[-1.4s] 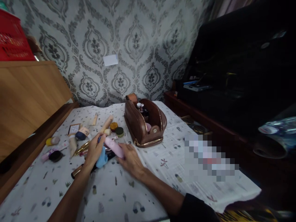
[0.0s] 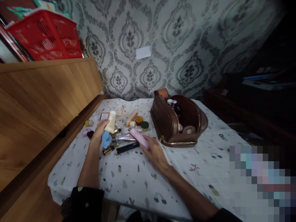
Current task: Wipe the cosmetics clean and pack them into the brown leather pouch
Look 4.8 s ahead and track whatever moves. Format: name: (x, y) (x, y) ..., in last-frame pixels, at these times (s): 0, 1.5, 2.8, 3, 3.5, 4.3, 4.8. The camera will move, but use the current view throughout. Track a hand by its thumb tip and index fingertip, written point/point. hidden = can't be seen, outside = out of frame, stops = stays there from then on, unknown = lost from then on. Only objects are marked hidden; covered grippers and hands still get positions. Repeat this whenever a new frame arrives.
blue cloth: (106, 139) (128, 152) (139, 137) (140, 137) (141, 145) (138, 142) (137, 140)
cream tube with white cap: (111, 122) (139, 142) (146, 135) (148, 136) (152, 137) (151, 153) (148, 147)
left hand: (110, 120)/(111, 122) (134, 128)/(135, 135) (141, 133)/(144, 124) (139, 133)/(140, 125) (143, 138)/(149, 135) (139, 131)/(143, 130) (136, 128)/(140, 128)
right hand: (142, 144)/(142, 136) (139, 152)/(137, 139) (149, 138)/(147, 132) (148, 139)/(147, 131) (152, 135)/(149, 129) (147, 141)/(143, 146) (145, 141)/(145, 141)

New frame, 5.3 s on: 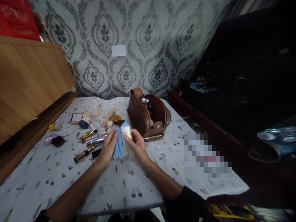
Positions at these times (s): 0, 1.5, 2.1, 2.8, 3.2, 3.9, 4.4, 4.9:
blue cloth: (118, 144) (112, 138) (117, 139) (116, 135) (120, 142) (122, 148) (124, 148) (125, 148)
cream tube with white cap: (127, 139) (127, 130) (132, 129) (134, 132) (144, 123) (158, 107) (154, 108) (155, 110)
left hand: (117, 132)/(121, 130) (116, 130)/(117, 128) (118, 133)/(119, 130) (117, 135)/(115, 132) (121, 136)/(119, 140) (126, 140)/(120, 148) (127, 141)/(121, 149) (128, 142)/(122, 149)
right hand: (125, 136)/(126, 134) (131, 134)/(135, 126) (140, 133)/(140, 122) (140, 135)/(139, 123) (154, 123)/(151, 113) (162, 106)/(160, 101) (156, 108)/(153, 103) (159, 108)/(154, 104)

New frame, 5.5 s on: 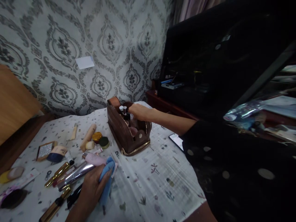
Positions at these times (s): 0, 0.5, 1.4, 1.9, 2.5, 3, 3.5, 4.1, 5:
blue cloth: (108, 176) (107, 180) (108, 179) (114, 172) (115, 174) (116, 175) (114, 183) (105, 182) (52, 142)
left hand: (110, 170)/(106, 180) (111, 171)/(107, 180) (112, 171)/(109, 179) (115, 179)/(114, 178) (116, 181)/(115, 178) (118, 178)/(113, 181) (120, 181)/(116, 177) (107, 167)/(104, 164) (51, 143)/(51, 143)
right hand: (134, 116)/(130, 114) (133, 117)/(131, 116) (135, 115)/(133, 117) (136, 131)/(138, 135) (151, 152)/(142, 140) (144, 157)/(136, 148) (119, 171)/(115, 168) (106, 165)/(104, 159) (108, 164)/(105, 162)

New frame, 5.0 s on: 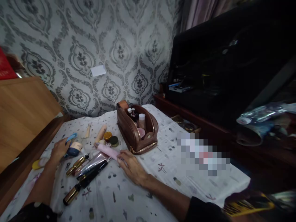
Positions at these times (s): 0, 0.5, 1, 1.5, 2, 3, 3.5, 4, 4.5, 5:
blue cloth: (71, 139) (63, 150) (63, 153) (77, 165) (111, 180) (117, 167) (119, 169) (110, 174) (109, 183) (103, 176)
square gold and black compact: hidden hidden hidden hidden (108, 168) hidden hidden (115, 170) (115, 178) (111, 177)
gold bottle with black ends: (73, 193) (73, 193) (73, 193) (72, 192) (71, 190) (61, 195) stops
left hand: (70, 140)/(69, 140) (65, 145)/(61, 149) (63, 147)/(60, 147) (76, 169)/(73, 156) (96, 181)/(106, 169) (117, 166)/(113, 151) (118, 165)/(118, 156) (106, 162)/(109, 156) (107, 162)/(107, 170) (97, 158)/(102, 167)
right hand: (118, 160)/(116, 158) (118, 160)/(116, 158) (118, 161)/(116, 157) (118, 170)/(113, 158) (118, 168)/(114, 161) (118, 164)/(118, 160) (117, 169)/(117, 164) (115, 176)/(113, 160) (114, 184)/(112, 167) (114, 177)/(113, 164)

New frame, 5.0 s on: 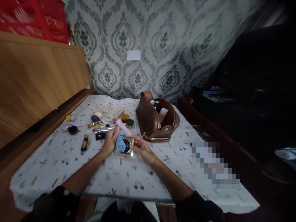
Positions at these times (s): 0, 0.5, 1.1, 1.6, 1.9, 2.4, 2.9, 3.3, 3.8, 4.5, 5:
blue cloth: (120, 142) (121, 142) (121, 144) (125, 136) (120, 137) (119, 136) (121, 134) (123, 132) (120, 135) (124, 133) (119, 133)
square gold and black compact: (126, 146) (129, 143) (130, 145) (134, 140) (132, 140) (131, 141) (132, 138) (133, 136) (132, 137) (133, 136) (131, 135)
left hand: (120, 127)/(120, 136) (122, 131)/(124, 132) (123, 131)/(124, 134) (130, 144)/(128, 129) (126, 138)/(123, 133) (124, 133)/(121, 132) (123, 131)/(123, 128) (128, 139)/(126, 128) (124, 134)/(123, 132) (129, 140)/(127, 128) (123, 133)/(123, 129)
right hand: (130, 146)/(129, 138) (131, 145)/(131, 136) (132, 142)/(131, 137) (137, 137)/(136, 134) (136, 140)/(135, 131) (137, 140)/(135, 133) (136, 139)/(136, 133) (136, 138)/(137, 132) (136, 138)/(136, 134) (134, 140)/(135, 132) (137, 136)/(138, 136)

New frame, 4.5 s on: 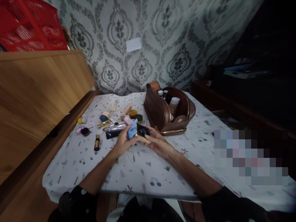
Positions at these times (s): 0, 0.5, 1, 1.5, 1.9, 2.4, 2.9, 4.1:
blue cloth: (132, 130) (128, 131) (134, 131) (143, 138) (133, 133) (140, 138) (132, 133) (128, 136)
left hand: (139, 137)/(135, 125) (132, 131)/(131, 126) (136, 137)/(138, 124) (144, 145)/(147, 132) (134, 134)/(134, 124) (143, 142)/(147, 132) (132, 131)/(133, 125) (133, 130)/(134, 128)
right hand: (144, 136)/(144, 128) (147, 132)/(148, 131) (147, 132)/(146, 127) (147, 133)/(146, 126) (142, 137)/(141, 130) (140, 141)/(139, 133) (144, 135)/(144, 128) (139, 147)/(140, 128)

